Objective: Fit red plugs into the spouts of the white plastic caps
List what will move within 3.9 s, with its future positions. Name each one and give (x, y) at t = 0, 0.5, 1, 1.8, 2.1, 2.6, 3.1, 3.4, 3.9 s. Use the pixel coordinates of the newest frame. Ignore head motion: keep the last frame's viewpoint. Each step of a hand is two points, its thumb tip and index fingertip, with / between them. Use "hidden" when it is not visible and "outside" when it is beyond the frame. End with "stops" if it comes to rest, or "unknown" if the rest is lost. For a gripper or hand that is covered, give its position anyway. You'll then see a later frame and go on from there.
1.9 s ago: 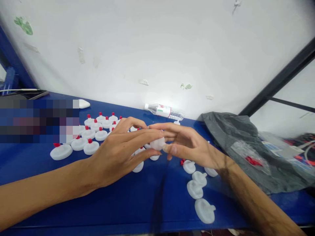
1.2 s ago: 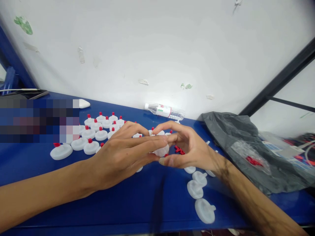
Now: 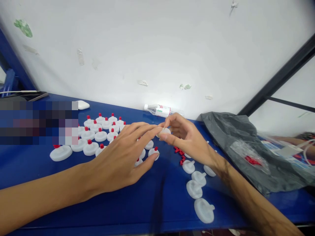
white plastic spouted cap: hidden hidden hidden (165, 139) (155, 146) (154, 155) (150, 145) (149, 144) (149, 138)
small red plug: (166, 151) (165, 143) (165, 136) (165, 136) (165, 136) (165, 136) (165, 136) (165, 136) hidden
left hand: (154, 153)/(163, 132) (151, 154)/(153, 150) (151, 152)/(157, 150) (155, 153)/(162, 133) (155, 152)/(162, 141) (155, 165)/(169, 157) (150, 147)/(162, 140) (149, 146)/(162, 137) (149, 144)/(162, 135)
right hand: (160, 135)/(164, 130) (163, 132)/(164, 134) (171, 126)/(170, 128) (163, 131)/(164, 130) (159, 142)/(160, 137) (178, 132)/(179, 134) unknown

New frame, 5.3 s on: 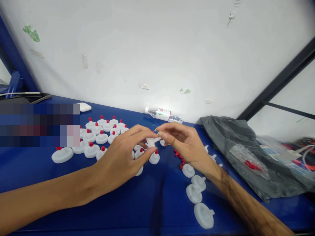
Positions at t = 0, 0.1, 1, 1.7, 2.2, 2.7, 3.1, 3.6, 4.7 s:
small red plug: hidden hidden (162, 136) (155, 148) (151, 157) (151, 158) (151, 157) (152, 156) hidden
left hand: (154, 146)/(159, 138) (154, 145)/(159, 137) (152, 141)/(157, 129) (154, 152)/(160, 141) (148, 157)/(160, 144) (147, 159)/(163, 136) (147, 159)/(162, 142) (149, 157)/(165, 144) (157, 160)/(165, 142)
right hand: (160, 134)/(156, 132) (160, 134)/(156, 132) (158, 141)/(160, 137) (154, 150)/(153, 152) (155, 152)/(150, 155) (154, 154)/(148, 157) (155, 152)/(147, 155) (156, 154)/(147, 154) (158, 155)/(147, 156)

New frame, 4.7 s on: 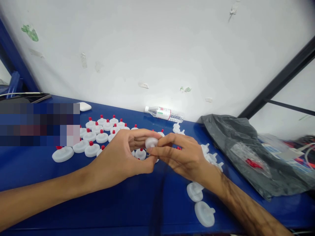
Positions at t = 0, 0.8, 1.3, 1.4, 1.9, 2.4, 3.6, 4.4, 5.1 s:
white plastic spouted cap: (152, 143) (155, 138) (168, 134) (168, 133) (161, 137) (169, 139) (171, 147) stops
white plastic spouted cap: hidden hidden hidden hidden hidden hidden (184, 134) (155, 146) (154, 146)
small red plug: hidden hidden hidden (170, 128) (165, 131) hidden (175, 141) stops
left hand: (157, 159)/(165, 140) (159, 151)/(163, 130) (151, 155)/(161, 156) (151, 155)/(160, 157) (150, 157)/(159, 159) (150, 158)/(160, 161) (150, 158)/(160, 160) (153, 151)/(161, 140) (152, 151)/(158, 138)
right hand: (157, 154)/(147, 155) (164, 141)/(157, 141) (168, 129)/(168, 131) (166, 130)/(167, 132) (162, 132)/(163, 134) (171, 132)/(172, 136) (188, 130)/(187, 130) (175, 127)/(173, 132) (176, 124)/(172, 120)

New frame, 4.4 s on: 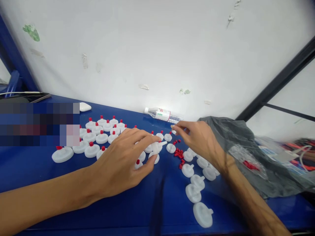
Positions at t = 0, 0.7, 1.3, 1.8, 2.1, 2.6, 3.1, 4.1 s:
white plastic spouted cap: (157, 147) (156, 147) (153, 141) (151, 143) (148, 146) (167, 139) (165, 142) (166, 145)
left hand: (153, 152)/(161, 142) (152, 152)/(158, 140) (152, 147)/(160, 132) (155, 153)/(163, 138) (151, 159)/(162, 147) (152, 148)/(159, 133) (148, 150)/(161, 142) (149, 153)/(162, 147)
right hand: (175, 129)/(173, 133) (176, 125)/(172, 122) (161, 143)/(164, 139) (158, 151)/(153, 156) (157, 157)/(149, 160) (170, 127)/(172, 134) (163, 135)/(168, 139) (175, 126)/(174, 120)

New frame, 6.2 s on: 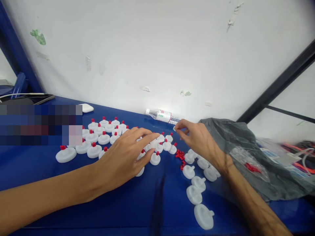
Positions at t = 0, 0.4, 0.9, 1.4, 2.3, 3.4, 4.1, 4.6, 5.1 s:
white plastic spouted cap: (154, 143) (154, 141) (156, 141) (155, 144) (156, 153) (158, 159) stops
small red plug: hidden (166, 138) (166, 140) (157, 153) (163, 147) hidden hidden hidden hidden
left hand: (152, 147)/(160, 135) (153, 146)/(160, 134) (153, 145)/(160, 133) (160, 156)/(164, 140) (160, 159)/(162, 146) (152, 154)/(163, 147) stops
right hand: (178, 129)/(174, 128) (163, 143)/(164, 139) (163, 145)/(163, 142) (156, 157)/(154, 153) (158, 156)/(159, 150) (155, 154)/(161, 156) stops

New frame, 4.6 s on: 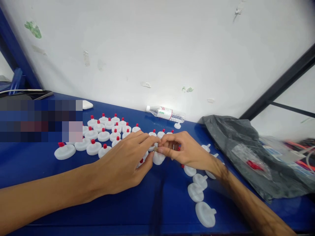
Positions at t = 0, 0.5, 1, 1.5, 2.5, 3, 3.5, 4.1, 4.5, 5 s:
white plastic spouted cap: (206, 214) (206, 214) (206, 214) (206, 214) (206, 214) (206, 214) (206, 214) (205, 215) (188, 201) (165, 166)
left hand: (152, 152)/(164, 145) (152, 152)/(164, 146) (153, 152)/(164, 147) (152, 153)/(163, 146) (156, 165)/(170, 157) (160, 183)/(167, 165) (161, 186)/(169, 174) (164, 187)/(169, 180) (160, 180)/(168, 177) (158, 177)/(167, 171)
right hand: (155, 152)/(161, 154) (155, 152)/(161, 155) (155, 153)/(160, 156) (156, 152)/(159, 154) (172, 128)/(173, 134) (173, 128)/(177, 136) (184, 141)/(189, 145) (213, 212)/(205, 210) (196, 197)/(192, 204) (179, 182)/(176, 174)

